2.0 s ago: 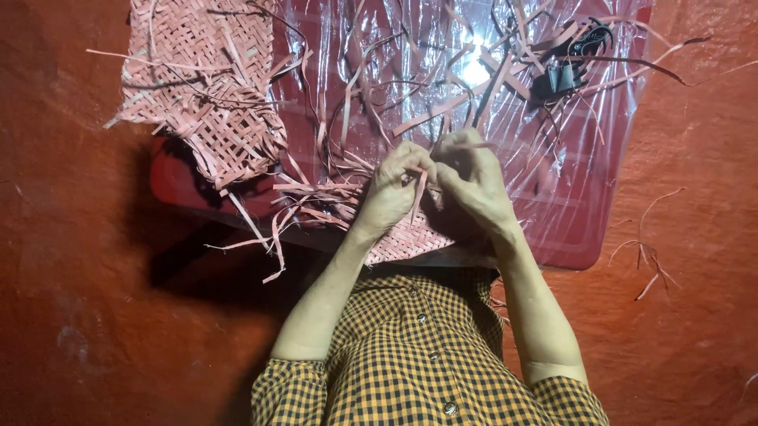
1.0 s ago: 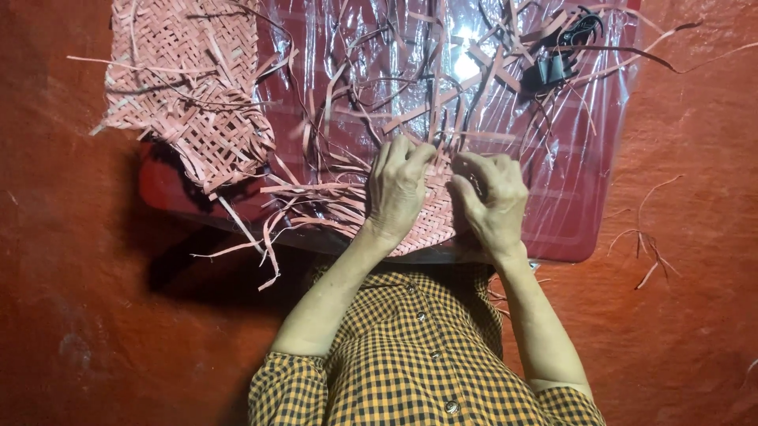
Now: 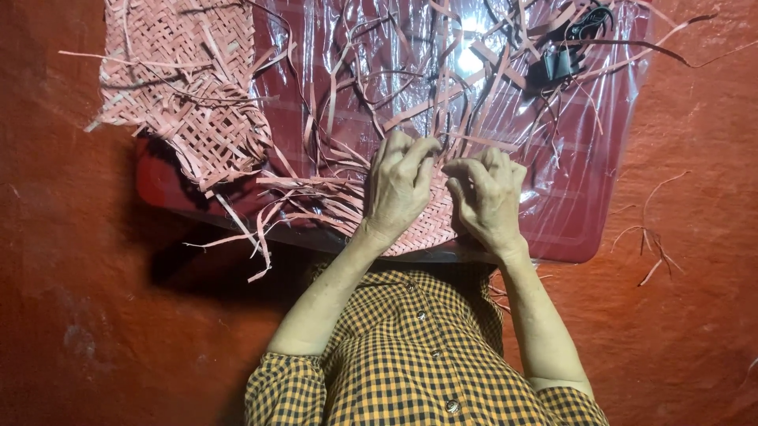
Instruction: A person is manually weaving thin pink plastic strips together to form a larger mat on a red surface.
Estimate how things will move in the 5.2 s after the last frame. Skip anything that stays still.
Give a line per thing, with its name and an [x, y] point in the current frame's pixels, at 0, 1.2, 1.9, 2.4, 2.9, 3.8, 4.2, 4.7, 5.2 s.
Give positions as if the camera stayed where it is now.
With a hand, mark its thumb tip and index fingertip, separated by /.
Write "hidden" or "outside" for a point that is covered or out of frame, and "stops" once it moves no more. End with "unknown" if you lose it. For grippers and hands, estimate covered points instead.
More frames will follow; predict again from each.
left hand: [423, 159]/[436, 150] [399, 189]/[414, 176] [402, 190]/[421, 170] [413, 185]/[428, 171] [408, 161]/[426, 152] [416, 164]/[430, 161] [379, 199]/[347, 200] [448, 150]/[434, 135] [446, 159]/[449, 148]

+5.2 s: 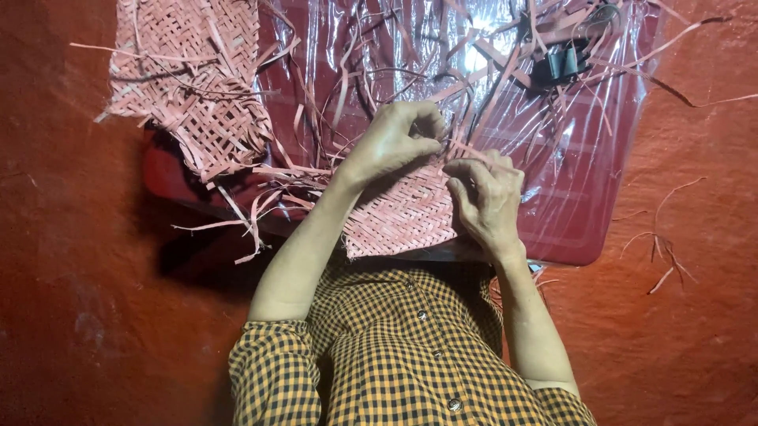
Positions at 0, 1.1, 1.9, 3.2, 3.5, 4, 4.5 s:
left hand: [444, 155]/[446, 144] [420, 175]/[432, 163] [368, 184]/[391, 181] [409, 147]/[426, 140] [421, 149]/[431, 135] [390, 104]/[394, 81] [399, 208]/[386, 185]
right hand: [449, 178]/[450, 171] [448, 179]/[448, 168] [445, 164]/[429, 156] [432, 164]/[421, 158] stops

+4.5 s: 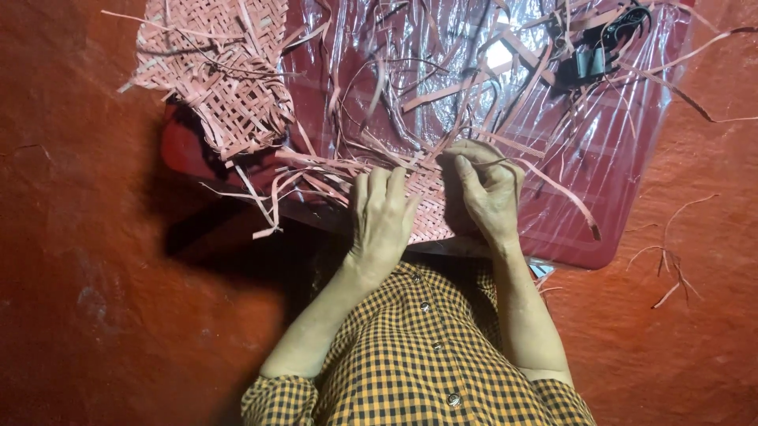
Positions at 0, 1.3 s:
left hand: [416, 200]/[405, 175] [443, 152]/[456, 134]
right hand: [452, 159]/[443, 153] [475, 150]/[467, 147]

